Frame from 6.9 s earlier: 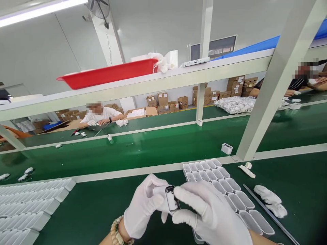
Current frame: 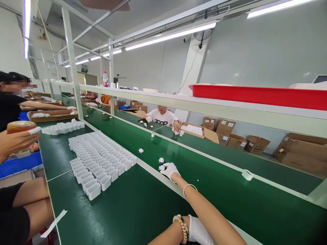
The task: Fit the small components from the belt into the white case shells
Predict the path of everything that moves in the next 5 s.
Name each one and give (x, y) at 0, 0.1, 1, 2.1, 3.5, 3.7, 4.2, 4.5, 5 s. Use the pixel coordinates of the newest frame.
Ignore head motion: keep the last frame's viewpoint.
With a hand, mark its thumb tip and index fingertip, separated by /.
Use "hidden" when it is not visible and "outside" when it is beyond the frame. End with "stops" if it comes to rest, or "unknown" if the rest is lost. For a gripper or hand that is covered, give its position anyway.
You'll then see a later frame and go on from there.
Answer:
small white and black component: (161, 168) (164, 168) outside outside hidden hidden hidden hidden hidden
white case shell: hidden hidden hidden hidden (249, 217) (261, 221) outside outside outside
small white and black component: (161, 161) (161, 161) (161, 161) (161, 161) hidden (202, 181) outside outside outside
right hand: (159, 167)/(161, 167) (161, 167)/(162, 168) outside outside unknown

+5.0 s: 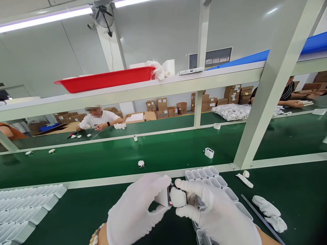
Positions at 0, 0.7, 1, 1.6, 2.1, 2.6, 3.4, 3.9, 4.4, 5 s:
white case shell: (163, 196) (168, 199) (168, 196) (176, 198) (183, 201) (182, 199) hidden hidden hidden (241, 150)
small white and black component: (177, 197) (176, 197) (175, 194) (178, 197) (184, 198) (182, 196) hidden hidden hidden hidden
white case shell: hidden hidden hidden hidden hidden hidden (187, 187) (181, 187) (168, 178) (174, 195)
small white and black component: (141, 164) (141, 164) (141, 164) (141, 164) (141, 164) (141, 164) (141, 164) (192, 158) (183, 165) (194, 196)
left hand: (159, 198)/(173, 184) (161, 202)/(172, 186) (161, 199)/(165, 182) (170, 203)/(178, 191) (183, 208)/(176, 185) (180, 207)/(176, 186) (181, 202)/(187, 190) (184, 193)/(180, 197) (172, 185)/(172, 173) (169, 197)/(181, 189)
right hand: (180, 210)/(181, 213) (175, 214)/(172, 199) (173, 207)/(178, 209) (172, 210)/(174, 212) (181, 191)/(167, 177) (174, 198)/(165, 177) (190, 153)/(191, 150) (192, 160)/(192, 156) (186, 149)/(187, 151) (194, 207)/(183, 184)

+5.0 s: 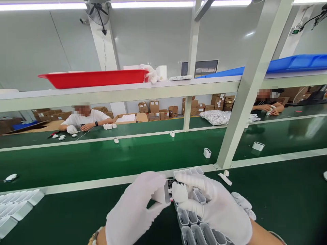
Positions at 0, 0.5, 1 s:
left hand: (157, 196)/(168, 187) (159, 197)/(170, 193) (160, 203)/(171, 192)
right hand: (180, 204)/(170, 183) (179, 208)/(171, 199) (172, 204)/(171, 195)

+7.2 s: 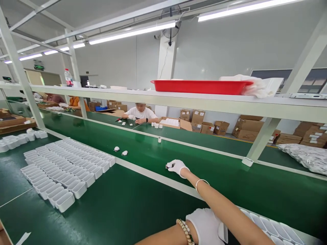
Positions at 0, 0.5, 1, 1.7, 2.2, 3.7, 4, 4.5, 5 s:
white case shell: (223, 232) (221, 207) (236, 226) (236, 224) (238, 224) (238, 225) (238, 225) (252, 241) outside
small white and black component: (169, 165) (270, 216) (284, 237) (268, 231) (278, 232) (263, 232) (261, 230) outside outside
left hand: outside/(227, 238) (212, 209)/(216, 206) (217, 217)/(219, 224) (216, 217)/(217, 225) (219, 217)/(218, 224) (220, 218)/(219, 225) (225, 223)/(222, 227) outside outside
right hand: (165, 162)/(167, 163) (251, 230)/(244, 204) outside/(232, 224) outside/(240, 243) outside/(239, 241) outside/(225, 226) (234, 242)/(220, 211) outside outside/(213, 202)

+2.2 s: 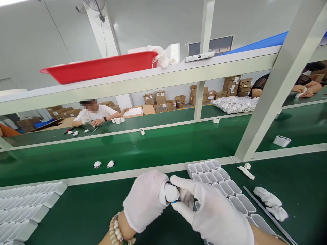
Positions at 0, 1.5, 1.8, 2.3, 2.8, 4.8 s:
white case shell: (163, 194) (164, 194) (163, 194) (166, 206) (173, 216) (198, 148)
small white and black component: (171, 193) (171, 194) (170, 194) (171, 207) (177, 212) hidden
small white and black component: (111, 164) (111, 164) (111, 164) (111, 164) (111, 164) (164, 158)
small white and black component: (98, 165) (98, 165) (98, 165) (98, 165) (98, 165) (167, 177)
left hand: (163, 189)/(160, 197) (163, 189)/(161, 197) (167, 192)/(163, 198) (176, 212)/(169, 210) (176, 225)/(177, 215) (185, 215)/(183, 199)
right hand: (177, 203)/(171, 203) (177, 205)/(167, 194) (173, 203)/(162, 184) (167, 225)/(171, 230) (167, 242)/(154, 181) (164, 166)/(163, 160)

